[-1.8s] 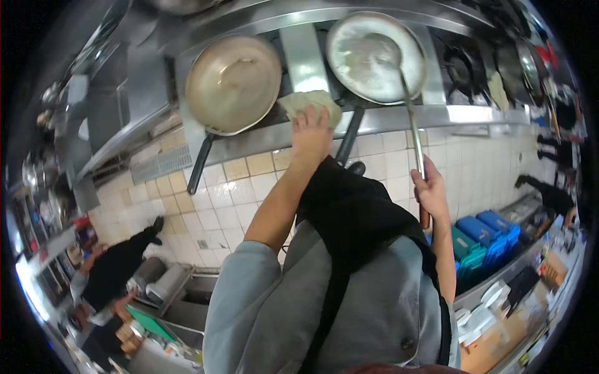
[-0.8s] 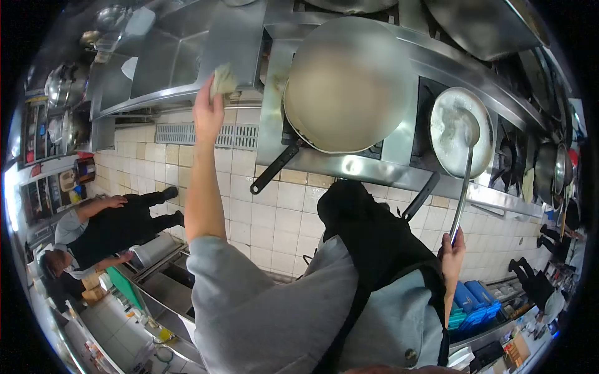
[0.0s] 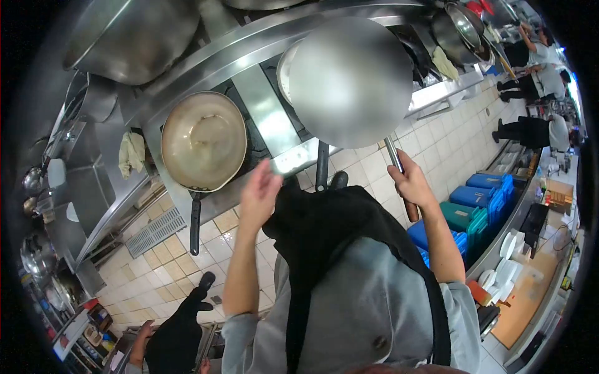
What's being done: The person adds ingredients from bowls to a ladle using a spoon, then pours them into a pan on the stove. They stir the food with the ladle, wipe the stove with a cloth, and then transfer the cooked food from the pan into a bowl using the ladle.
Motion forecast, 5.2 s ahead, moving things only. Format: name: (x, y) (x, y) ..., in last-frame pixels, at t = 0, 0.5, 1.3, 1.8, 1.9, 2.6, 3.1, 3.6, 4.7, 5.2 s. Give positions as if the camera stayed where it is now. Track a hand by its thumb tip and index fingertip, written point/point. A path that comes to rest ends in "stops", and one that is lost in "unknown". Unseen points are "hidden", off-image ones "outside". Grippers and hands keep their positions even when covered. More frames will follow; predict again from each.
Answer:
long steel ladle with wooden grip: (393, 154) (374, 128) (356, 114) (367, 97) (357, 104) (389, 129) (367, 120) (359, 114) (377, 121) (372, 119)
steel pan with black handle: (314, 93) (328, 84) stops
left hand: (278, 176)/(267, 160) (311, 167)/(312, 160) (310, 158)/(306, 155) (307, 156)/(305, 152) (307, 156)/(304, 153) (312, 159)/(305, 153) (305, 183)/(309, 186) (353, 152)/(346, 150) (355, 137)/(356, 143) (354, 141)/(351, 141)
right hand: (392, 166)/(394, 153) (394, 170)/(386, 165) (369, 145)/(358, 140) (388, 145)/(387, 125) (385, 147)/(383, 127) (423, 189)/(424, 166) (396, 175)/(398, 155) (387, 176)/(390, 156) (385, 171)/(385, 153) (378, 167)/(381, 149)

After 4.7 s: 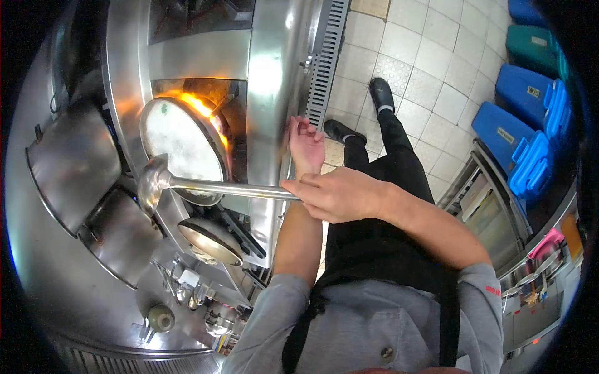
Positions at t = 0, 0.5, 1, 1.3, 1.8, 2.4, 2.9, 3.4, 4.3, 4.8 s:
long steel ladle with wooden grip: (220, 188) (216, 188) (201, 190) (176, 203) (191, 171) (193, 180) (151, 220) (164, 304) (189, 310) (180, 307)
left hand: (292, 115)/(299, 119) (298, 114)/(297, 117) (325, 179)/(329, 170) (285, 257)/(290, 235) (260, 323)/(261, 287) (261, 329)/(249, 300) (205, 285)/(201, 275) (182, 308)/(167, 297) (190, 360)/(176, 351) (185, 361)/(171, 353)
right hand: (311, 203)/(288, 182) (302, 200)/(277, 182) (293, 212)/(267, 188) (273, 253)/(248, 220) (281, 222)/(265, 184) (261, 214)/(232, 186) (231, 297)/(192, 258) outside unknown

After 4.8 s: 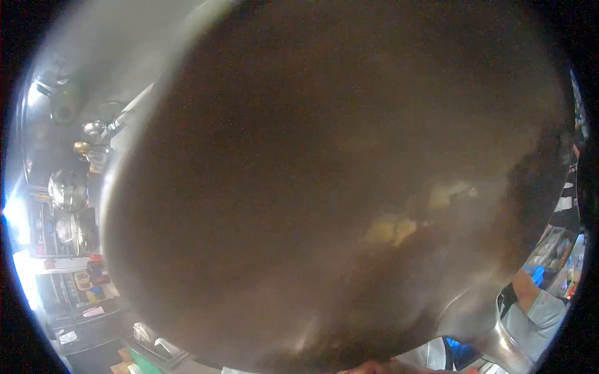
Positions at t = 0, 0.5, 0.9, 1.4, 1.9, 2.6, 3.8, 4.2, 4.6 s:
long steel ladle with wooden grip: (346, 187) (387, 189) (399, 185) (466, 189) (428, 198) (436, 189) (434, 182) (428, 204) (453, 213)
left hand: (324, 235)/(296, 185) (356, 230)/(332, 177) (380, 229)/(362, 173) (71, 166)/outside unknown

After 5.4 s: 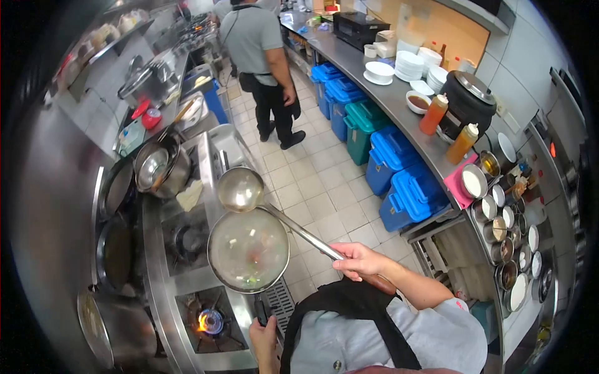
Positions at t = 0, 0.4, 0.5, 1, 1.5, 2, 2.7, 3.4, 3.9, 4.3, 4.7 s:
long steel ladle with wooden grip: (295, 227) (357, 156) (357, 146) (353, 115) (360, 98) (365, 81) (340, 52) (352, 46) (369, 45) (381, 56) (390, 67)
steel pan with black handle: (248, 250) (301, 172) (307, 160) (317, 108) (335, 84) (345, 76) (333, 60) (337, 57) (342, 56) stops
left hand: (274, 316)/(272, 316) (309, 240)/(305, 242) (310, 224)/(307, 226) (298, 150)/(292, 154) (312, 113)/(304, 117) (332, 100)/(324, 104) (315, 78)/(310, 81) (320, 74)/(315, 75) (327, 70)/(322, 73) stops
right hand: (333, 264)/(320, 250) (386, 194)/(377, 180) (384, 183)/(376, 171) (361, 134)/(366, 128) (363, 111)/(367, 112) (373, 90)/(374, 93) (345, 52)/(342, 57) (359, 47)/(356, 52) (378, 48)/(374, 51) (384, 59)/(383, 63) (390, 76)/(395, 74)

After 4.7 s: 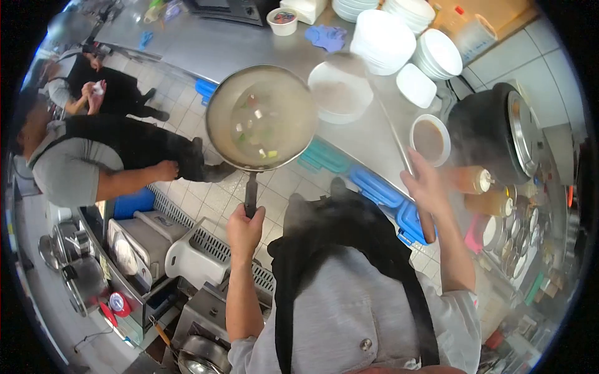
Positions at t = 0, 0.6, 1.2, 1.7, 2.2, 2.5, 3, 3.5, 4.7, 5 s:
long steel ladle with wooden grip: (388, 122) (315, 141) (291, 180) (298, 160) (374, 135) (398, 142) (357, 122) (317, 147) (326, 140) (367, 127)
steel pan with black handle: (260, 119) (259, 117) (251, 123) (255, 132) (256, 128) (256, 121) (265, 117) (248, 112) (251, 115) (248, 120)
left hand: (262, 206)/(253, 215) (260, 205)/(252, 211) (259, 201)/(251, 207) (258, 211)/(251, 214) (262, 213)/(253, 221) (261, 208)/(253, 217) (270, 207)/(263, 214) (264, 194)/(256, 203) (268, 191)/(262, 201) (262, 198)/(255, 206)
right hand: (405, 170)/(408, 147) (345, 182)/(337, 167) (332, 211)/(319, 205) (351, 202)/(332, 195) (405, 184)/(388, 169) (405, 180)/(400, 163) (392, 177)/(388, 151) (361, 189)/(348, 180) (379, 174)/(355, 168) (415, 173)/(391, 163)

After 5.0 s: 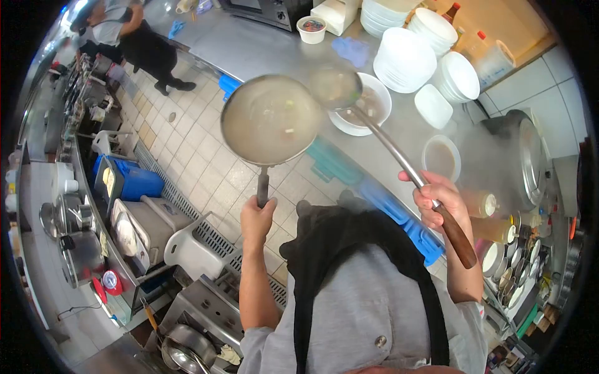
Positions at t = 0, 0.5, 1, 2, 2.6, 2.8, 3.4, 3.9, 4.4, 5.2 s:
long steel ladle with wooden grip: (384, 140) (408, 140) (341, 134) (293, 175) (321, 154) (361, 145) (404, 139) (337, 138) (300, 160) (321, 161)
steel pan with black handle: (271, 121) (263, 118) (258, 116) (254, 123) (256, 124) (261, 120) (259, 114) (257, 115) (245, 118) (248, 128)
left hand: (274, 197)/(267, 205) (263, 201)/(256, 209) (254, 202)/(246, 209) (258, 198)/(250, 202) (260, 198)/(252, 201) (258, 196)/(250, 201) (253, 194)/(246, 202) (249, 197)/(242, 207) (247, 193)/(240, 207) (250, 201)/(245, 212)
right hand: (424, 188)/(403, 176) (418, 194)/(419, 174) (375, 191)/(369, 165) (331, 205)/(318, 200) (373, 200)/(354, 191) (401, 200)/(382, 187) (410, 195)/(411, 173) (370, 192)/(364, 167) (351, 209)/(337, 194) (372, 209)/(353, 198)

